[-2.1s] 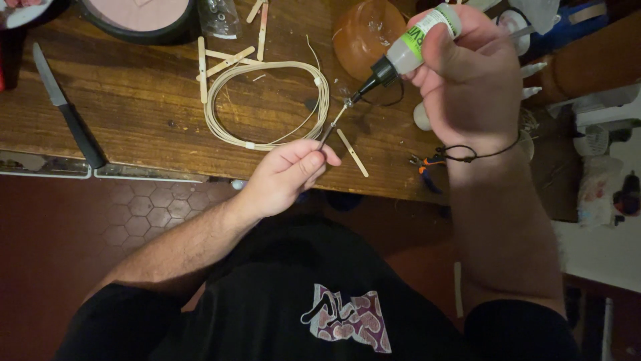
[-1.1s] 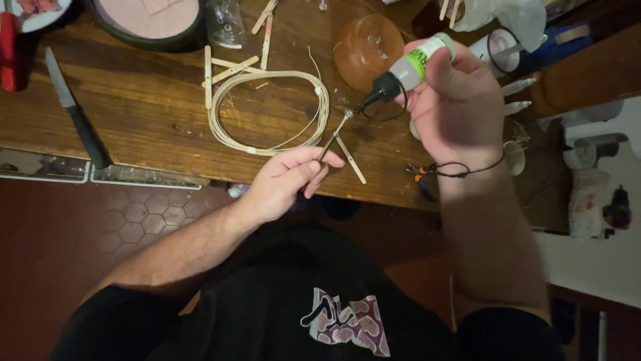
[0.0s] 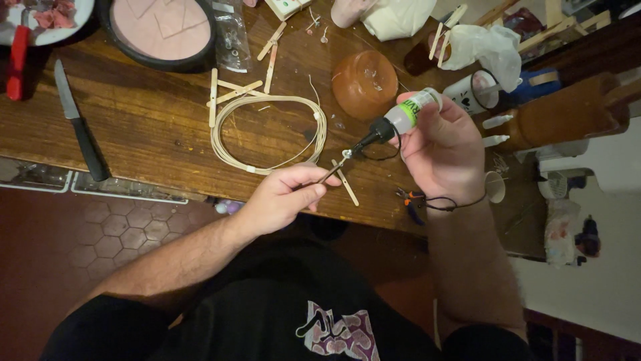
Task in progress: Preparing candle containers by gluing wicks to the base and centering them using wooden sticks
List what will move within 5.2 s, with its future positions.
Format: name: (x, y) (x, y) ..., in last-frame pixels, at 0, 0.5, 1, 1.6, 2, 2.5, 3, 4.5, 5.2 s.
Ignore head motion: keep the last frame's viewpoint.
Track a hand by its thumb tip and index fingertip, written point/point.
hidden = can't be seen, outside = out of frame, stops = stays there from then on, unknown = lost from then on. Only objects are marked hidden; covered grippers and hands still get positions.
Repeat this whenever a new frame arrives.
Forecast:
glue bottle with green label and black nozzle: (402, 117) (399, 119) (397, 117) (404, 114) (406, 115) (406, 117) (405, 113) (345, 182) (350, 186)
thin metal straw: (319, 182) (318, 181) (318, 180) (319, 177) (319, 177) (319, 175) (320, 176) (299, 183) (304, 186)
short wick with metal tab: (344, 158) (342, 157) (340, 154) (342, 150) (349, 156) (346, 152) (341, 153) (294, 156) (298, 162)
left hand: (323, 190)/(338, 182) (322, 188)/(337, 180) (323, 188)/(334, 176) (318, 182)/(333, 169) (325, 185)/(332, 168) (327, 186)/(329, 170) (327, 186)/(330, 171) (341, 200)/(333, 178) (345, 202)/(336, 182)
right hand: (430, 105)/(416, 102) (425, 106)/(411, 104) (423, 106)/(409, 103) (430, 103)/(418, 104) (436, 102)/(422, 104) (433, 106)/(419, 105) (428, 104)/(412, 106) (383, 174)/(389, 166) (387, 181)/(398, 175)

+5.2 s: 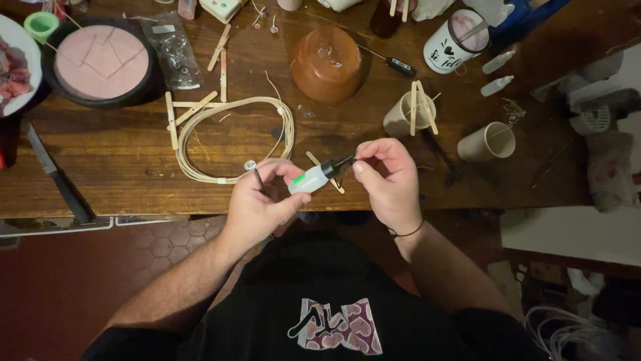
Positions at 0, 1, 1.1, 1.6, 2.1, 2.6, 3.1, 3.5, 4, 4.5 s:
glue bottle with green label and black nozzle: (314, 178) (316, 185) (315, 185) (319, 189) (321, 189) (313, 192) (301, 198) (307, 102) (322, 58) (338, 11)
thin metal straw: (263, 190) (266, 198) (265, 198) (265, 199) (263, 192) (249, 188) (237, 201) (198, 210) (139, 280) (172, 259)
short wick with metal tab: (251, 166) (250, 176) (249, 177) (239, 166) (241, 147) (221, 151) (209, 172) (166, 177) (92, 260) hidden
left hand: (310, 196)/(298, 177) (313, 201)/(301, 183) (313, 201)/(302, 181) (312, 206)/(307, 175) (308, 200)/(307, 173) (299, 212)/(299, 181) (291, 225)/(289, 188) (251, 228)/(250, 184) (180, 269)/(185, 250) (207, 246)/(219, 237)
right hand: (356, 164)/(365, 155) (362, 165)/(377, 163) (361, 167)/(375, 166) (355, 165)/(358, 168) (332, 199)/(340, 157) (318, 201)/(330, 175) (308, 208)/(315, 178) (312, 107)/(321, 78) (352, 24)/(354, 7) (443, 61)/(434, 72)

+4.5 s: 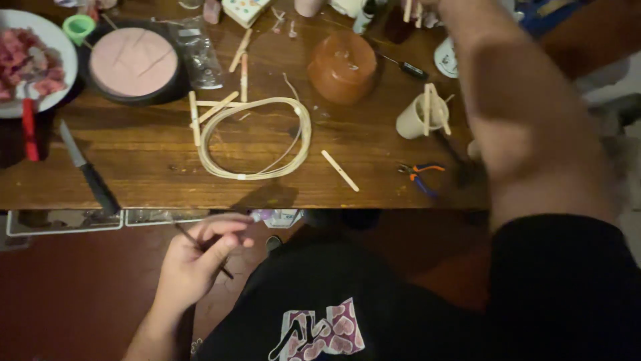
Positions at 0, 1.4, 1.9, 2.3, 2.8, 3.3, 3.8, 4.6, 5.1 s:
thin metal straw: (203, 250) (631, 235) (602, 209) (605, 171) (595, 137) (576, 147) (578, 128) (575, 122) (571, 135)
short wick with metal tab: hidden (597, 168) (531, 175) (528, 168) (526, 149) (506, 149) (519, 133) (522, 129) (512, 138)
left hand: (236, 238)/(247, 230) (637, 216)/(621, 207) (500, 173)/(509, 164) (491, 155)/(506, 142) (486, 155)/(496, 151) (494, 157)/(500, 155) stops
right hand: (465, 64)/(457, 74) (595, 248)/(609, 251) (603, 218)/(605, 218) (612, 172)/(614, 174) (614, 144)/(597, 142) (576, 166)/(552, 157) (560, 153)/(554, 142) (549, 148)/(547, 137) (545, 159)/(537, 152)

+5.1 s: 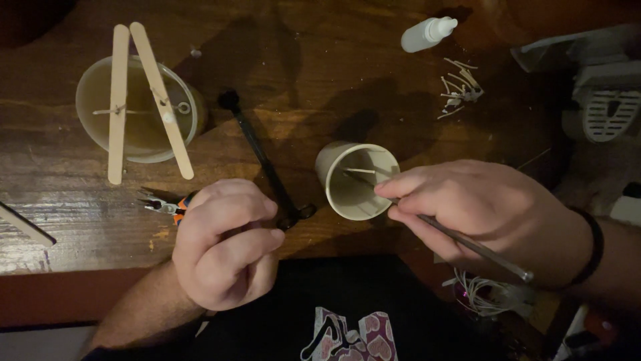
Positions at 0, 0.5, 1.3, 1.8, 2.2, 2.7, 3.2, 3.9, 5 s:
thin metal straw: (431, 222) (427, 222) (487, 236) (578, 213) (452, 219) (411, 195) (429, 163) stops
short wick with metal tab: (346, 171) (348, 172) (369, 178) (369, 178) (369, 178) (369, 178) (366, 195) (364, 191) (367, 197)
left hand: (266, 232)/(275, 234) (269, 231)/(277, 233) (266, 227)/(282, 229) (268, 236)/(288, 240) (299, 247)/(317, 225) (279, 235)/(302, 210) (244, 245)/(263, 228) (227, 252)/(248, 235) outside
right hand: (398, 223)/(389, 207) (403, 193)/(380, 216) (432, 223)/(412, 206) outside/(573, 196) (442, 201)/(449, 178) (405, 192)/(425, 169) (381, 205)/(386, 200) (374, 198)/(383, 199) (378, 200)/(385, 199)

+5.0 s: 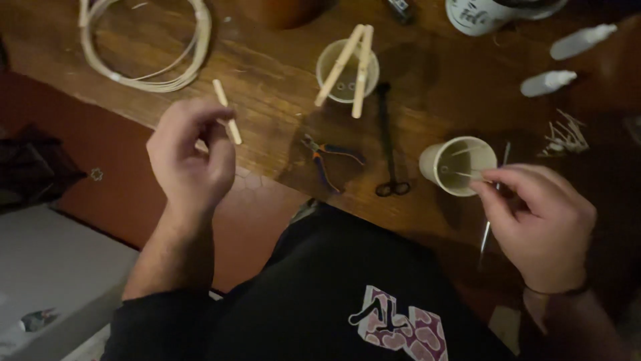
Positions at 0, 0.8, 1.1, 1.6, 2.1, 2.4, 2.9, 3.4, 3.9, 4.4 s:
wooden stick with center hole: (227, 111) (225, 111) (291, 133) (462, 191) (475, 185) (470, 183) (473, 182) (474, 180) (473, 175) (465, 179)
left hand: (207, 128)/(229, 117) (230, 134)/(220, 147) (208, 153)/(198, 167) (414, 206)/(413, 202) (434, 192)/(438, 186) (429, 190)/(434, 182) (431, 188)/(434, 182) (430, 186)/(434, 182) stops
right hand: (477, 176)/(484, 174) (472, 177)/(480, 176) (470, 181)/(478, 178) (458, 187)/(465, 177) (461, 179)/(464, 171) (461, 180)/(459, 171) (454, 179)/(460, 171) (457, 178)/(462, 171) (461, 187)/(481, 178) (501, 176)/(506, 165)

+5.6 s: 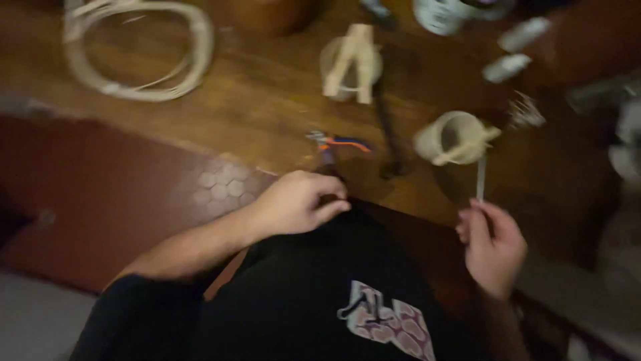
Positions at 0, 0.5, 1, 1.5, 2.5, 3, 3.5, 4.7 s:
wooden stick with center hole: hidden hidden outside outside outside outside outside (264, 118)
left hand: (346, 207)/(342, 202) (305, 240)/(302, 237) (211, 186)/(206, 185) (84, 59)/(58, 21) (63, 46)/(55, 23) (60, 43)/(44, 9) (72, 47)/(49, 11) (180, 137)/(186, 128)
right hand: (473, 210)/(471, 201) (427, 247)/(420, 239) (378, 232)/(374, 226) (150, 31)/(143, 21) outside outside outside (237, 126)/(253, 114)

